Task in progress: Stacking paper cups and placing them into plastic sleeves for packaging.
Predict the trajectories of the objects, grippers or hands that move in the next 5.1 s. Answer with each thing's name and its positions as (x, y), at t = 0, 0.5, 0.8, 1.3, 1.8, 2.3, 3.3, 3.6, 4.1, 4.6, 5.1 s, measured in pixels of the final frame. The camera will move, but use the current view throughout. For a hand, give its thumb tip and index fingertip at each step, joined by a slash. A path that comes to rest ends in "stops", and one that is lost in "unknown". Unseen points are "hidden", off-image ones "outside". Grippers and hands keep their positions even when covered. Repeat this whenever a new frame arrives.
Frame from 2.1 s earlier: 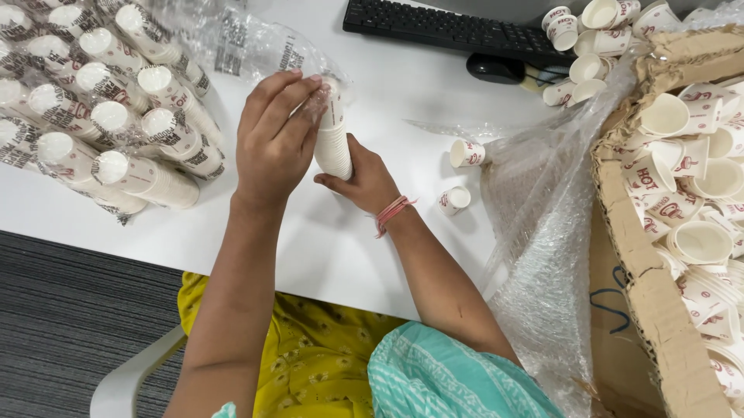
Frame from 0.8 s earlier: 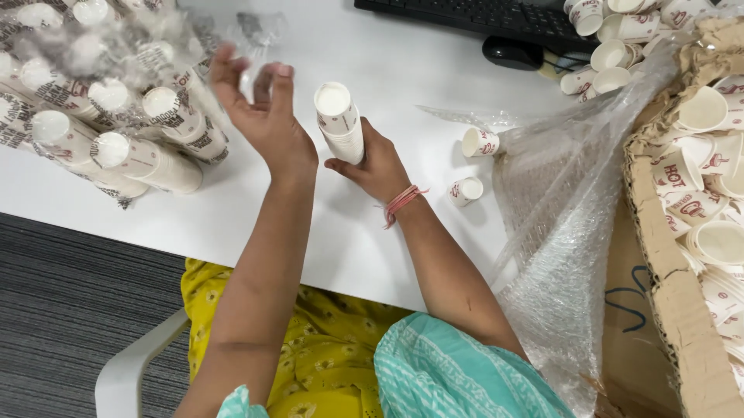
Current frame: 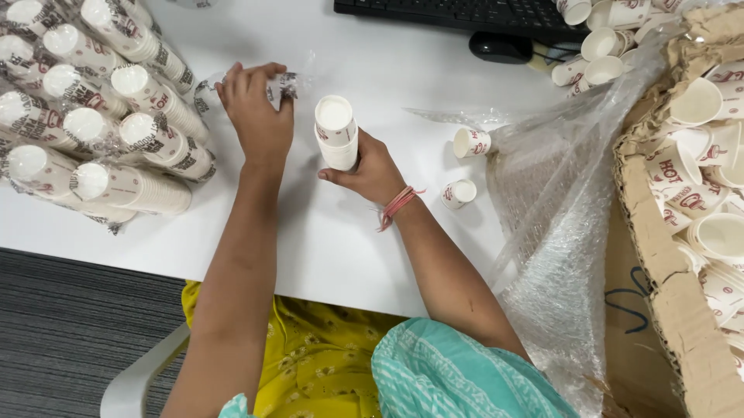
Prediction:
tall stack of paper cups: (337, 134) (279, 179) (279, 179) (279, 179) (279, 179) (279, 179) (279, 179) (279, 179) (279, 179) (279, 179) (286, 157)
clear printed plastic sleeve: (277, 85) (236, 121) (275, 180) (307, 158) (319, 114) (352, 94) (346, 150) (349, 156) (313, 123) (346, 88) (333, 113)
left hand: (287, 99)/(282, 72) (247, 110)/(225, 99) (287, 162)/(275, 165) (271, 159)/(205, 124) (273, 110)/(259, 94) (288, 125)/(269, 117) (296, 140)/(290, 146) (294, 139)/(292, 143) (307, 144)/(300, 134) (304, 146)/(298, 136) (303, 165)/(307, 144)
right hand: (320, 174)/(330, 132) (397, 117)/(395, 85) (294, 159)/(287, 106) (346, 134)/(328, 126) (323, 98)/(342, 88) (340, 122)/(353, 82) (354, 171)/(349, 149) (360, 95)/(354, 87) (349, 117)/(332, 103) (344, 136)/(331, 126) (347, 161)/(339, 143)

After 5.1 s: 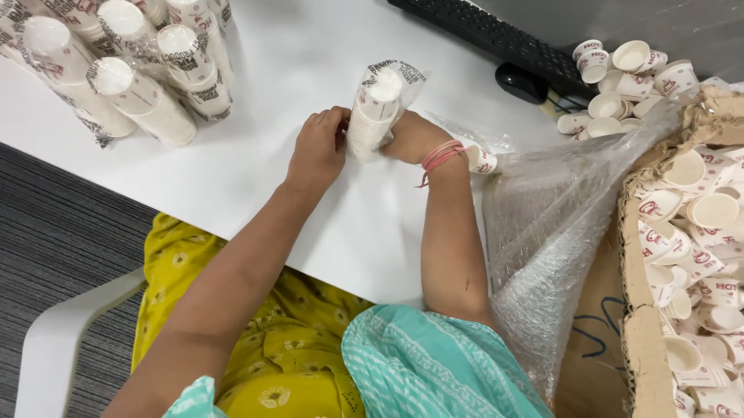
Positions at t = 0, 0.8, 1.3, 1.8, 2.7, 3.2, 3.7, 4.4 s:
tall stack of paper cups: (374, 114) (352, 83) (330, 82) (323, 94) (338, 82) (418, 172) (428, 188) (372, 193)
clear printed plastic sleeve: (382, 99) (352, 73) (327, 76) (316, 89) (329, 80) (386, 168) (377, 154) (357, 165)
left hand: (339, 138)/(350, 120) (335, 124)/(336, 96) (346, 126)/(348, 86) (340, 128)/(341, 104) (337, 124)/(326, 115) (353, 129)/(342, 119) (336, 177)/(288, 115) (340, 138)/(360, 119)
right hand: (379, 148)/(375, 130) (361, 106)/(376, 81) (364, 109)/(365, 82) (369, 103)/(375, 97) (370, 94)/(377, 85) (400, 105)/(402, 92) (399, 115)/(400, 105) (379, 132)/(376, 124)

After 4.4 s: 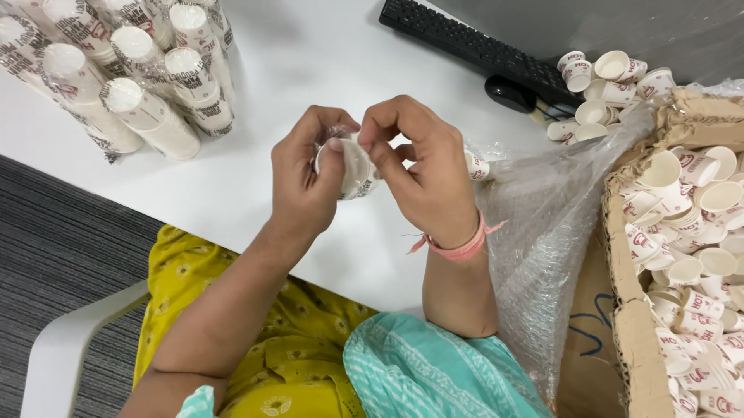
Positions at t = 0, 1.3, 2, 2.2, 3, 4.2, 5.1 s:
tall stack of paper cups: (348, 166) (336, 152) (334, 165) (317, 164) (326, 186) (287, 185) (256, 82)
clear printed plastic sleeve: (350, 170) (337, 158) (336, 172) (319, 170) (326, 189) (287, 185) (256, 82)
left hand: (334, 146)/(352, 128) (338, 148)/(353, 115) (355, 171)/(318, 101) (330, 162)/(313, 108) (324, 162)/(328, 151) (270, 168)/(292, 157) (286, 126)/(252, 105)
right hand: (368, 137)/(365, 131) (351, 178)/(349, 162) (391, 130)/(393, 123) (375, 178)/(363, 153) (336, 188)/(332, 181) (306, 205)/(280, 153) (311, 161)/(310, 106)

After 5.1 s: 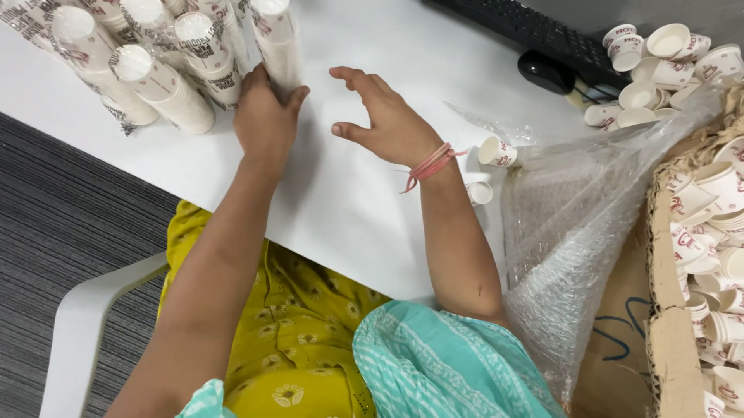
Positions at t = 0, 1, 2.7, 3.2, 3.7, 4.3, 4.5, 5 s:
tall stack of paper cups: (277, 44) (253, 33) (279, 15) stops
clear printed plastic sleeve: (277, 44) (253, 33) (279, 15) stops
bunch of empty plastic sleeves: hidden hidden hidden (325, 2) (343, 10) (327, 21) stops
white paper cup with red print: (498, 152) (498, 152) (498, 152) (498, 152) (506, 151) (437, 126) (430, 121) (429, 118)
white paper cup with red print: (478, 193) (478, 193) (478, 193) (478, 193) (478, 193) (478, 193) (478, 193) (479, 121)
left hand: (308, 94)/(272, 70) (303, 82)/(284, 53) unknown
right hand: (331, 132)/(332, 72) (385, 183)/(379, 100) (394, 99)/(392, 87) (393, 96)/(392, 86) (484, 151)/(511, 131) (452, 129)/(461, 105) (491, 149)/(510, 124) (466, 130)/(476, 100)

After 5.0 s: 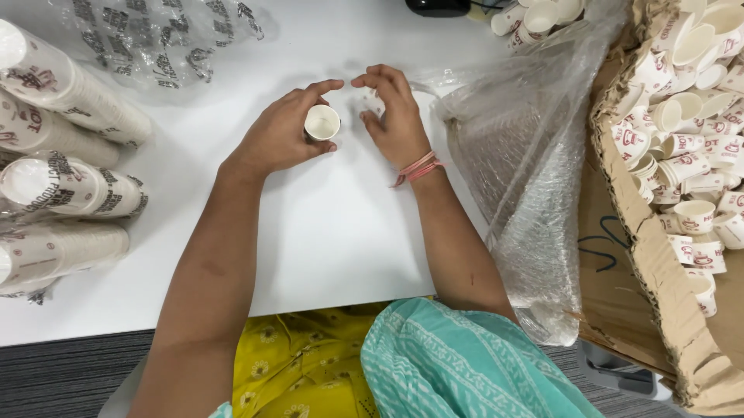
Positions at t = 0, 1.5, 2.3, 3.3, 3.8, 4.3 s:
white paper cup with red print: (322, 123) (297, 66) (314, 84) (343, 121) (347, 116) (335, 138)
white paper cup with red print: (372, 102) (346, 93) (302, 113) (338, 128) (341, 121) (334, 144)
left hand: (336, 155)/(339, 86) (294, 80)/(302, 88) (285, 77)/(305, 85) (337, 143)/(326, 58) (344, 139)/(340, 93) (361, 142)/(331, 91)
right hand: (365, 114)/(358, 82) (344, 119)/(360, 113) (330, 124)/(341, 78) (339, 128)/(334, 94) (343, 131)/(352, 77) (405, 236)/(406, 201)

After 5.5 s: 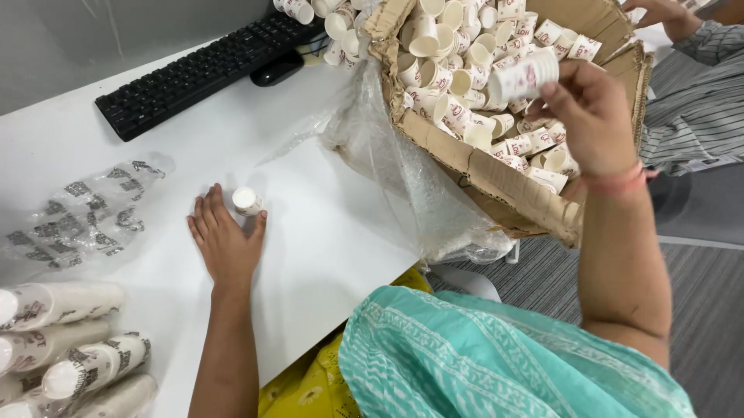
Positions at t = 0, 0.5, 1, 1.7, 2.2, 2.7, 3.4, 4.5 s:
white paper cup with red print: (246, 201) (246, 201) (246, 201) (246, 201) (255, 234) (245, 261) (245, 261) hidden
white paper cup with red print: (249, 204) (249, 204) (249, 204) (249, 204) (256, 238) (244, 266) (244, 266) hidden
short stack of paper cups: (523, 77) (311, 260) (284, 275) (277, 276) (240, 290) (283, 284) (280, 306) (284, 264)
left hand: (267, 214)/(218, 189) (286, 268)/(243, 242) (291, 288)/(262, 260) (284, 290)/(257, 266) (251, 298)/(225, 283) (293, 297)/(261, 268) (282, 317)/(250, 281) (303, 263)/(281, 242)
right hand: (541, 90)/(536, 90) (324, 258)/(312, 235) (287, 292)/(272, 261) (285, 273)/(272, 251) (265, 242)/(244, 222) (286, 290)/(271, 262) (282, 325)/(262, 301) (307, 287)/(285, 228)

